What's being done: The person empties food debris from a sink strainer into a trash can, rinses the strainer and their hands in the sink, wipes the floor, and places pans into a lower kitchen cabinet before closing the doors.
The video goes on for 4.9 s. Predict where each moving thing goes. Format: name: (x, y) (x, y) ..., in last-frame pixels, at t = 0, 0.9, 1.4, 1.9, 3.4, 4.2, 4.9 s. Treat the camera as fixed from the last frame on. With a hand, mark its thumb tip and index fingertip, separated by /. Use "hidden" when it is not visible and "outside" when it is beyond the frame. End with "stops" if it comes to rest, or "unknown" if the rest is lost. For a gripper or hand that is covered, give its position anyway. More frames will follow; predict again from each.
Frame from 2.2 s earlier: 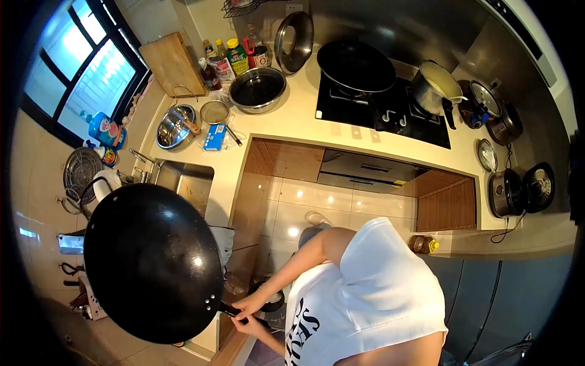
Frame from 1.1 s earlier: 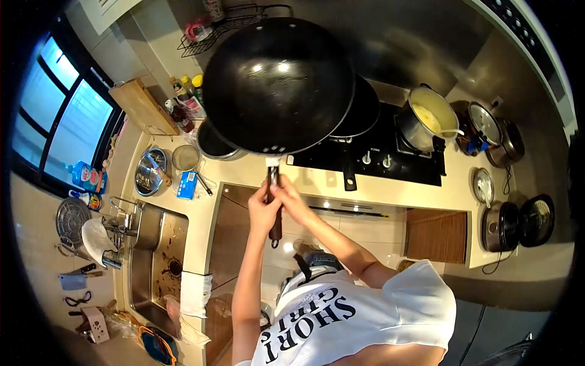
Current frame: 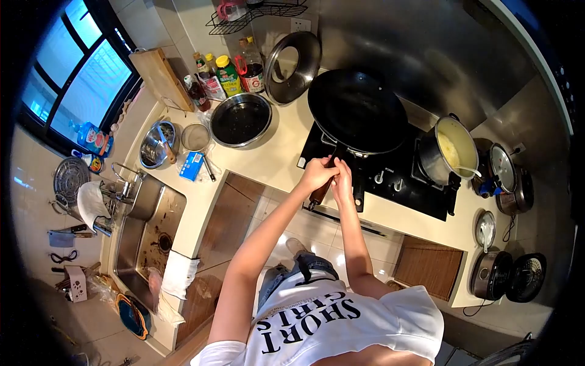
black wok with wooden handle: (357, 111) (317, 131) hidden hidden hidden hidden hidden
left hand: (338, 168)/(335, 170) (205, 277)/(211, 273) (153, 292)/(153, 291) (166, 303)/(161, 307) (151, 301)/(151, 301) (152, 295)/(151, 295) (157, 283)/(153, 278)
right hand: (337, 160)/(334, 160) (286, 181)/(276, 175) (149, 233)/(154, 238) (160, 278)/(160, 278) (162, 274)/(160, 273) (170, 283)/(171, 285) (158, 268)/(159, 268)

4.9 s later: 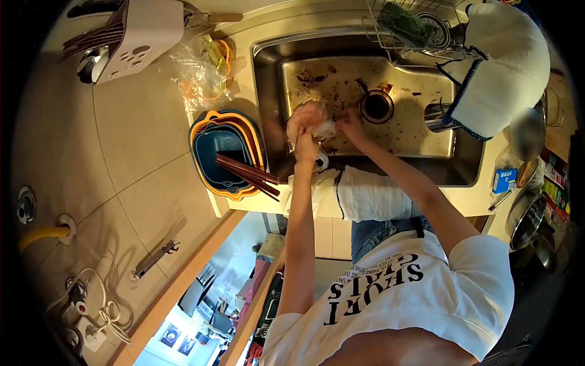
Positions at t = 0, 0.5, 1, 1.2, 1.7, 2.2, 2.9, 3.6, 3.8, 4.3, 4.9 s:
clear plastic bag of raw meat: (309, 121) (311, 121) (311, 133) (311, 132) (318, 140) (325, 144) (400, 86) (410, 89) (410, 95) (402, 89) (377, 74)
left hand: (315, 139)/(315, 125) (306, 140)/(308, 135) (302, 147)/(301, 148) (300, 147)/(298, 151) (309, 156)/(310, 152) (334, 165)/(327, 171) (420, 126)/(409, 129) (430, 123)/(419, 126) (433, 127)/(422, 130) (422, 135)/(413, 137) (391, 126)/(388, 119)
right hand: (336, 122)/(337, 121) (335, 127)/(333, 121) (376, 123)/(374, 108) (378, 125)/(373, 108) (379, 123)/(374, 107) (377, 114)/(374, 102) (378, 101)/(378, 99) (378, 104)/(377, 102) (380, 105)/(380, 103) (378, 104)/(378, 107) (375, 107)/(376, 111)

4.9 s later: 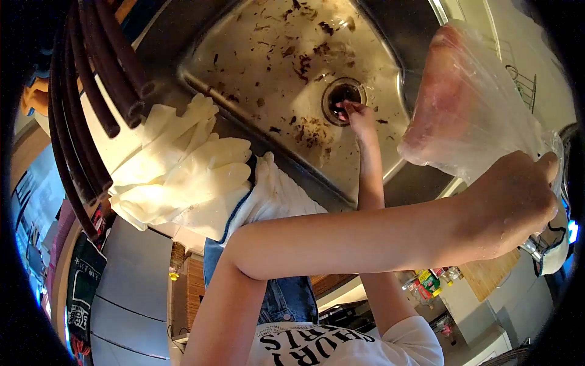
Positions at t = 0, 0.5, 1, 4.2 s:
left hand: (526, 223)/(526, 210) (532, 225)/(537, 212) (543, 212)/(544, 197) unknown

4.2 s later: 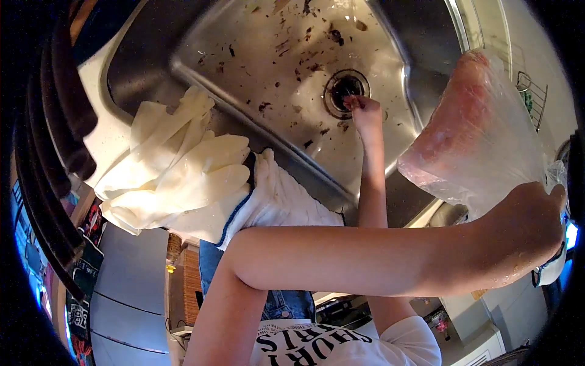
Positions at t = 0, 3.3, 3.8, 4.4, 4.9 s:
clear plastic bag of raw meat: hidden hidden hidden (469, 147) (460, 129)

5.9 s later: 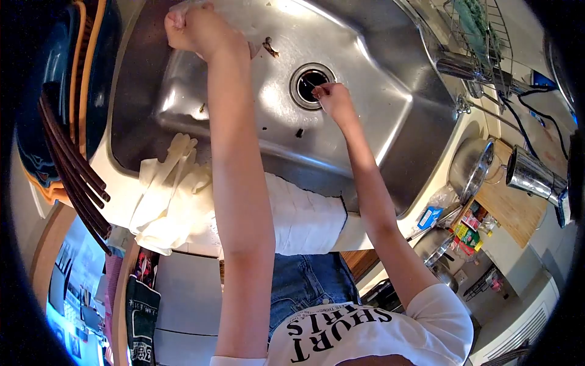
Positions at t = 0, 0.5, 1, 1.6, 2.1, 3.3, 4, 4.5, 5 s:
clear plastic bag of raw meat: (197, 20) (195, 47) (204, 41) stops
round black sink strainer: (313, 86) (313, 86) (320, 87) (331, 87) (322, 99) (336, 109) (332, 101) (336, 104) (374, 134)
black lined trash can: hidden hidden hidden hidden (142, 190) (142, 190) (142, 190) (148, 172) (180, 348)
left hand: (184, 9)/(181, 12) outside outside (300, 295)/(311, 287) (252, 292)/(257, 286) (277, 287)/(295, 274) (194, 157)/(200, 155) (182, 163)/(183, 162) (189, 294)/(192, 293)
right hand: (317, 90)/(316, 89) (321, 86)/(321, 88) (326, 96)/(338, 81) (335, 104)/(341, 93) (327, 121)/(329, 111) (340, 136)/(350, 123) (334, 121)/(345, 109) (337, 125)/(350, 113) (368, 157)/(396, 142)

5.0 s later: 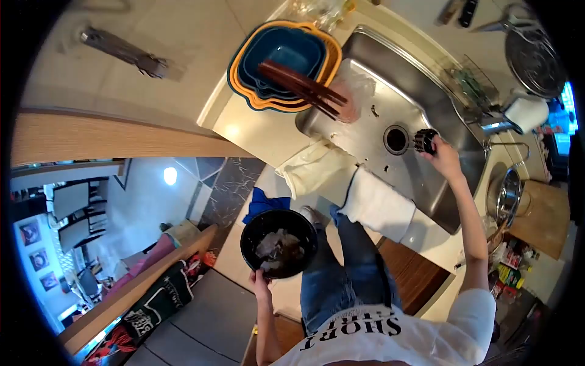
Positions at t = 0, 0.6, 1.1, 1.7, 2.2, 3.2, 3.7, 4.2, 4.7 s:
round black sink strainer: (425, 141) (423, 135) (433, 121) (525, 167) (478, 240) (511, 210) (510, 116) (489, 122) (484, 128)
black lined trash can: (279, 244) (485, 315) (451, 251) (414, 226) stops
left hand: (261, 269)/(263, 270) (310, 339)/(296, 320) (365, 287)/(363, 287) (483, 240)/(498, 160) (463, 266)/(491, 184) (505, 247)/(542, 155) (512, 142)/(508, 67) (489, 142)/(488, 75) (489, 149)/(485, 78)
right hand: (424, 154)/(435, 144) (420, 150)/(426, 135) (431, 139)/(437, 122) (519, 202)/(536, 178) (483, 257)/(487, 243) (503, 218)/(510, 185) (518, 123)/(514, 108) (492, 118)/(469, 120) (484, 110)/(464, 117)

